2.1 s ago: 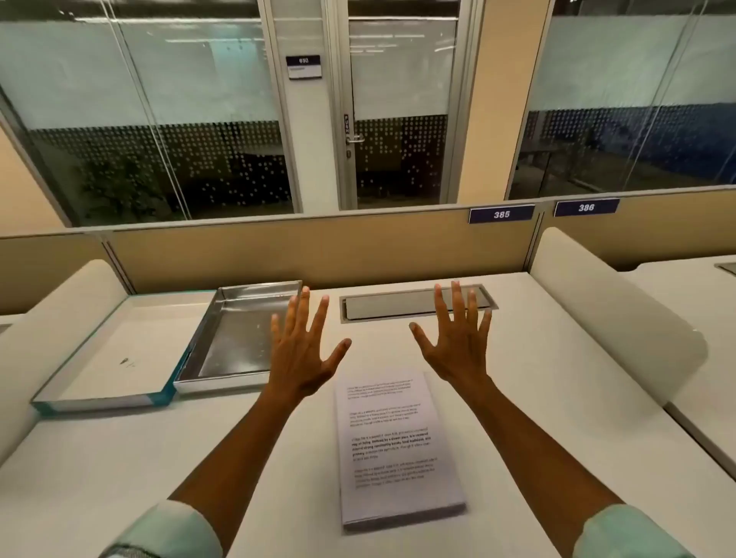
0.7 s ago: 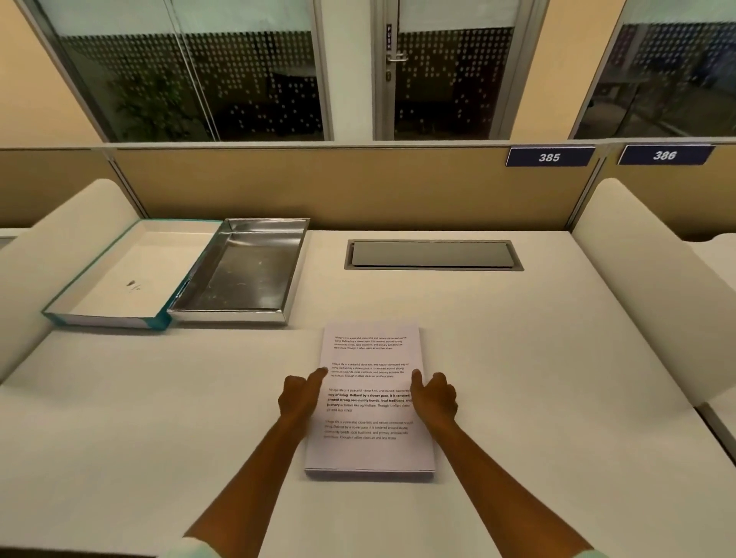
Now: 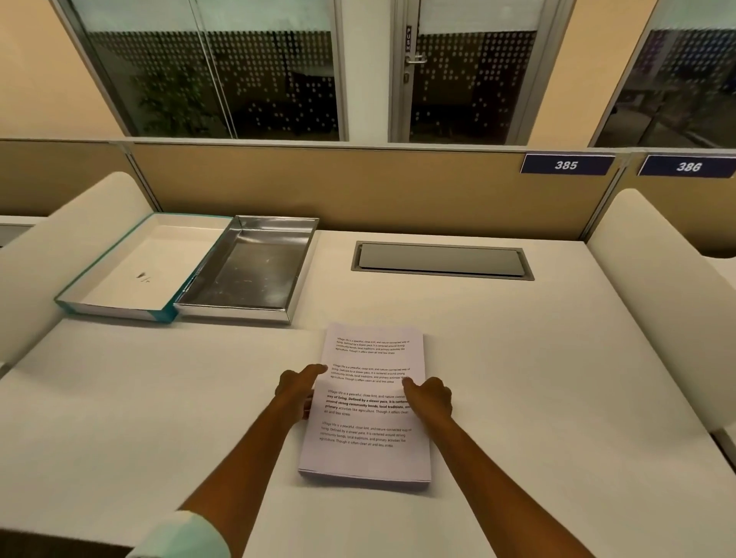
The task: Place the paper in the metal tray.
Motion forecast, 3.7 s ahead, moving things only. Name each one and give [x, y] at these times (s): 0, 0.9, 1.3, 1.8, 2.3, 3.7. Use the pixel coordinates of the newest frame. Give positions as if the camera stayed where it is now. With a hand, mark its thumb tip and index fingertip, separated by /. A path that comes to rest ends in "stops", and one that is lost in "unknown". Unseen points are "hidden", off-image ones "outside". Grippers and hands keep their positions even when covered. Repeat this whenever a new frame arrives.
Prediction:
stack of printed paper: [369, 400] [366, 400] [367, 400] [361, 395] [312, 342] [247, 255]
left hand: [330, 366]/[318, 383] [331, 394]/[314, 391] [334, 399]/[324, 396] [325, 395]/[318, 391] [278, 340]/[275, 340] [225, 256]/[218, 256]
right hand: [406, 378]/[416, 390] [413, 392]/[413, 396] [406, 395]/[412, 394] [400, 384]/[405, 381] [355, 330]/[362, 329] [274, 248]/[292, 248]

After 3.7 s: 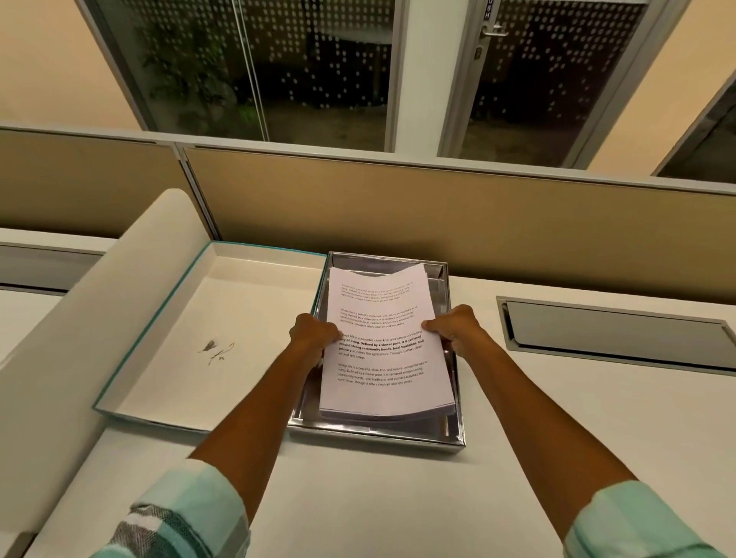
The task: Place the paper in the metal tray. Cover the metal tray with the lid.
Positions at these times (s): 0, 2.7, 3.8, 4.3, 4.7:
teal and white box lid: [221, 336] [221, 336] [221, 336] [225, 340] [220, 318]
left hand: [343, 333]/[328, 329] [348, 399]/[338, 360] [208, 407]/[217, 424] [227, 423]/[219, 426] [229, 401]/[215, 392]
right hand: [417, 325]/[434, 320] [417, 376]/[432, 375] [464, 405]/[472, 392] [458, 417]/[457, 410] [457, 416]/[457, 411]

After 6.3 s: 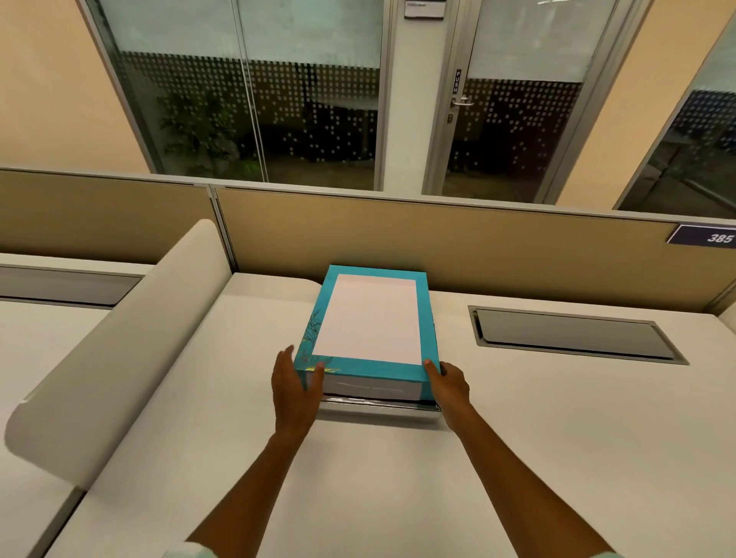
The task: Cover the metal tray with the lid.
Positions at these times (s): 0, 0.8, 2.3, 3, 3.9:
teal and white box lid: [370, 322] [372, 332] [373, 334] [375, 334] [378, 336]
left hand: [321, 365]/[295, 344] [306, 377]/[301, 376] [356, 353]/[341, 331] [363, 339]/[344, 313] [421, 335]/[398, 293]
right hand: [426, 360]/[429, 373] [429, 378]/[433, 382] [390, 358]/[409, 334] [388, 338]/[411, 315] [453, 333]/[482, 303]

